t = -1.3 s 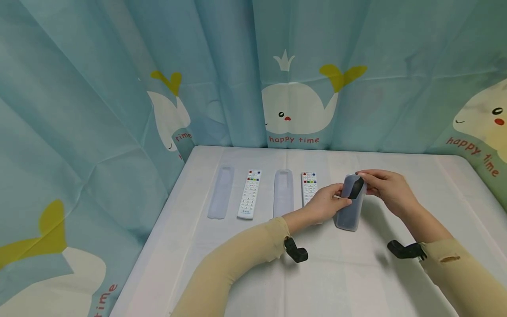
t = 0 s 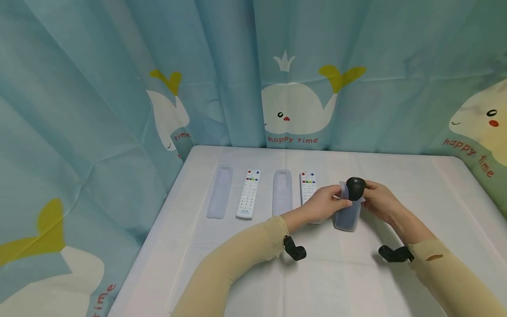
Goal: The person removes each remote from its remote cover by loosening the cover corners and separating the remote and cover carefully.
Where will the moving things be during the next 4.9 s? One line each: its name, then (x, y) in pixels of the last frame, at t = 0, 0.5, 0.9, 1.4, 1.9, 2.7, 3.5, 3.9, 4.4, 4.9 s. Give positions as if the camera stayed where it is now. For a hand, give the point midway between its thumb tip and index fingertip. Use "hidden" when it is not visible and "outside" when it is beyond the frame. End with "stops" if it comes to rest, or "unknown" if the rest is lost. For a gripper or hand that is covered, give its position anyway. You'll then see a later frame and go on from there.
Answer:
translucent silicone remote cover: (348, 208) (347, 208) (347, 208) (348, 208) (347, 208) (347, 213) (349, 215) (350, 222) (348, 218) (348, 218)
left hand: (353, 201) (351, 201) (352, 201) (338, 186) (340, 192) (338, 202) (359, 204) (359, 213) (348, 204) (341, 201)
right hand: (353, 188) (365, 171) (354, 181) (353, 182) (352, 183) (354, 181) (354, 180) (356, 179) stops

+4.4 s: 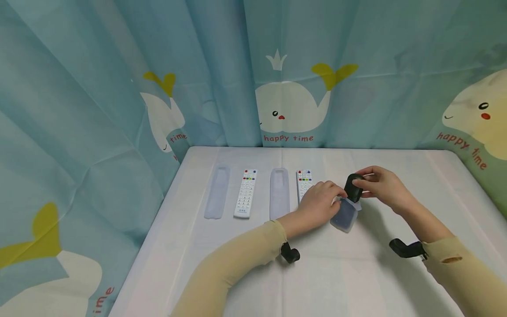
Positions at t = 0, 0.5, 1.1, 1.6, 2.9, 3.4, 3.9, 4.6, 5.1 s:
black remote control: (349, 201) (349, 201) (350, 194) (350, 189) (354, 188) (353, 184) (340, 181) stops
translucent silicone remote cover: (345, 214) (345, 214) (344, 213) (343, 220) (343, 209) (345, 206) (334, 206) stops
left hand: (344, 201) (337, 198) (338, 199) (356, 207) (335, 198) (340, 202) (340, 205) (334, 210) (333, 207)
right hand: (355, 178) (354, 178) (357, 173) (353, 172) (365, 164) (362, 159) (350, 160) (340, 163) (344, 160)

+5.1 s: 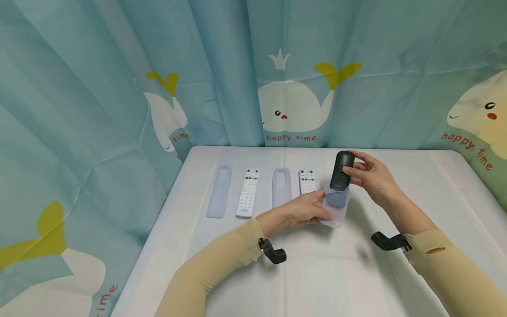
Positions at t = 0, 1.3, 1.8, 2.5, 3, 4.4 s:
translucent silicone remote cover: (334, 207) (334, 209) (335, 212) (327, 214) (328, 218) (327, 220)

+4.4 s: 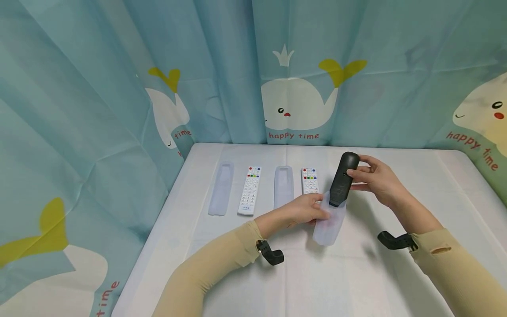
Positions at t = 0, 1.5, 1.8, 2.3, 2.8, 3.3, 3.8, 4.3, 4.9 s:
black remote control: (343, 179) (360, 170) (360, 170) (364, 171) (367, 173) (370, 182) (366, 191) (367, 195) (370, 196)
right hand: (352, 164) (368, 160) (367, 162) (371, 165) (374, 174) (372, 185) (375, 201) (379, 203) (386, 203)

